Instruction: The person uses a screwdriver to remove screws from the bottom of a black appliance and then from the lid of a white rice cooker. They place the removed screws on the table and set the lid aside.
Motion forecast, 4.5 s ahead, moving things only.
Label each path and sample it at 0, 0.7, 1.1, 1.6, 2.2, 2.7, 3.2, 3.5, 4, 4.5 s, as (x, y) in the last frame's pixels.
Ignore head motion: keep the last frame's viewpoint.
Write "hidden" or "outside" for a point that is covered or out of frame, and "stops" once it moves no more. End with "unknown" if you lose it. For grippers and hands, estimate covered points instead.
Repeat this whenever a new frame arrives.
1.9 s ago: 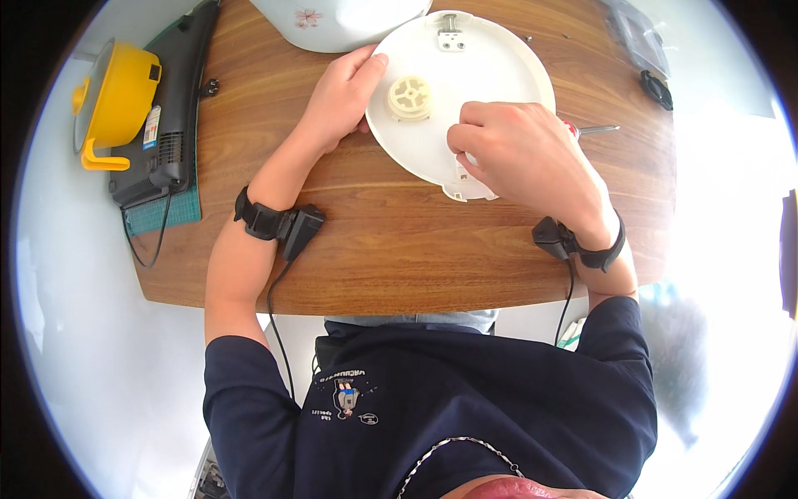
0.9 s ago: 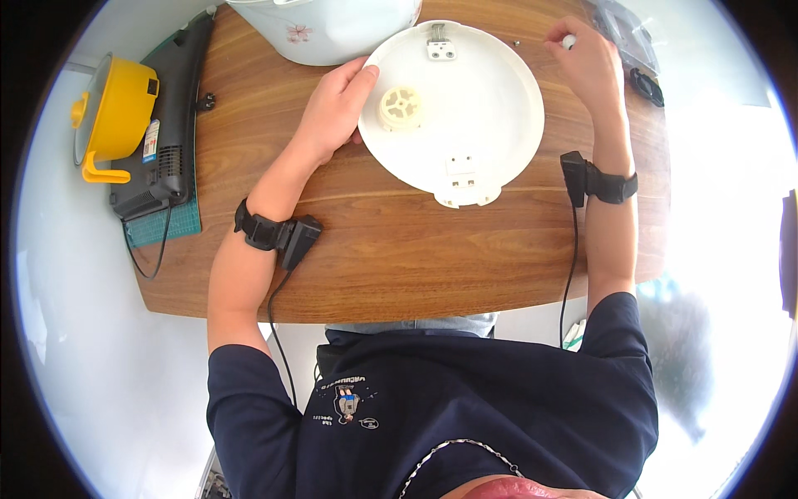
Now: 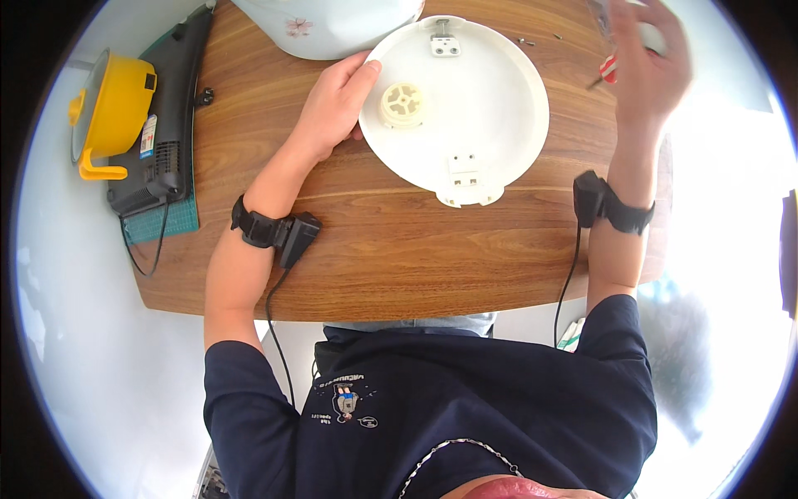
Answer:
red and white flag-patterned screwdriver: (616, 64) (514, 2) outside (509, 1) outside outside (514, 0) (520, 0) (504, 2) (484, 12)

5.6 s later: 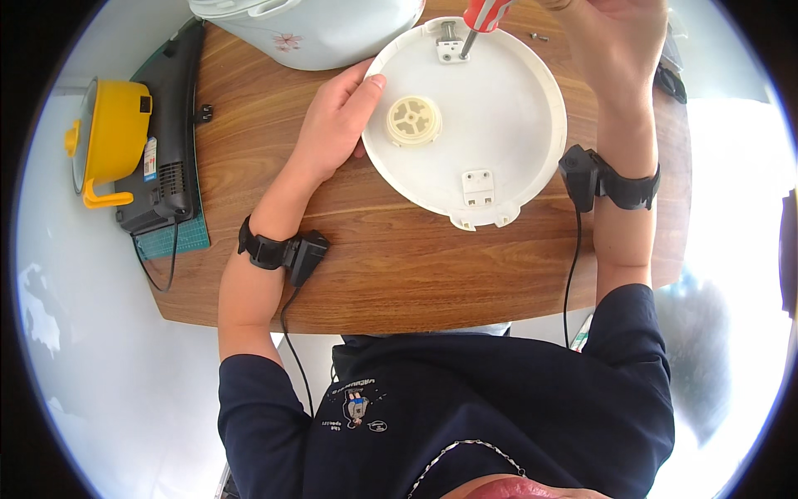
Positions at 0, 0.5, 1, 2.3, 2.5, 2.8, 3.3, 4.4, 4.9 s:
red and white flag-patterned screwdriver: (484, 14) (485, 8) (496, 4) outside outside (501, 7) (501, 6) (492, 5) (485, 18)
small metal screw: (463, 57) (465, 55) (476, 52) (491, 52) (485, 53) (496, 54) (490, 54) (479, 53) (474, 55)

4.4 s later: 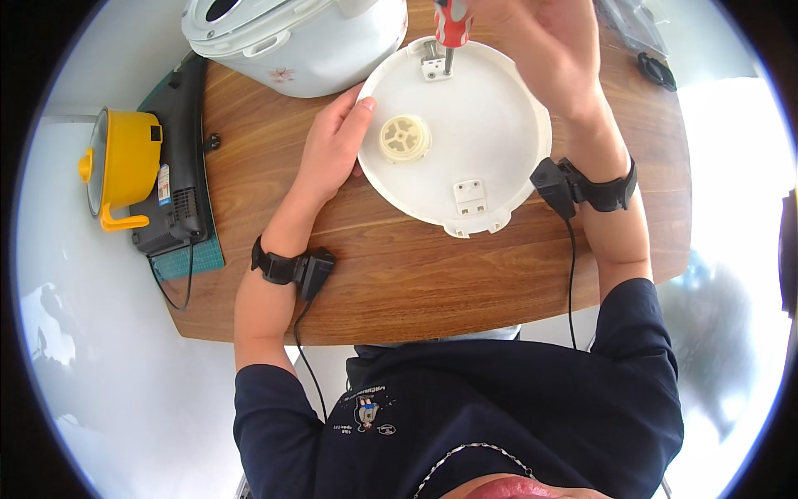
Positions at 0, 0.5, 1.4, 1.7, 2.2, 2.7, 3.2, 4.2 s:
red and white flag-patterned screwdriver: (453, 25) (449, 38) (453, 27) (448, 34) (451, 34) (452, 29) (467, 24) (497, 19)

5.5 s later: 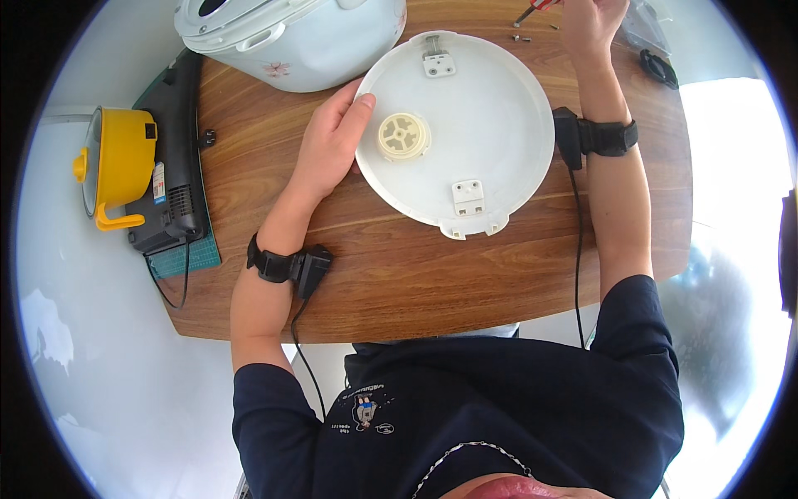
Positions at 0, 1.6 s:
red and white flag-patterned screwdriver: (542, 4) outside

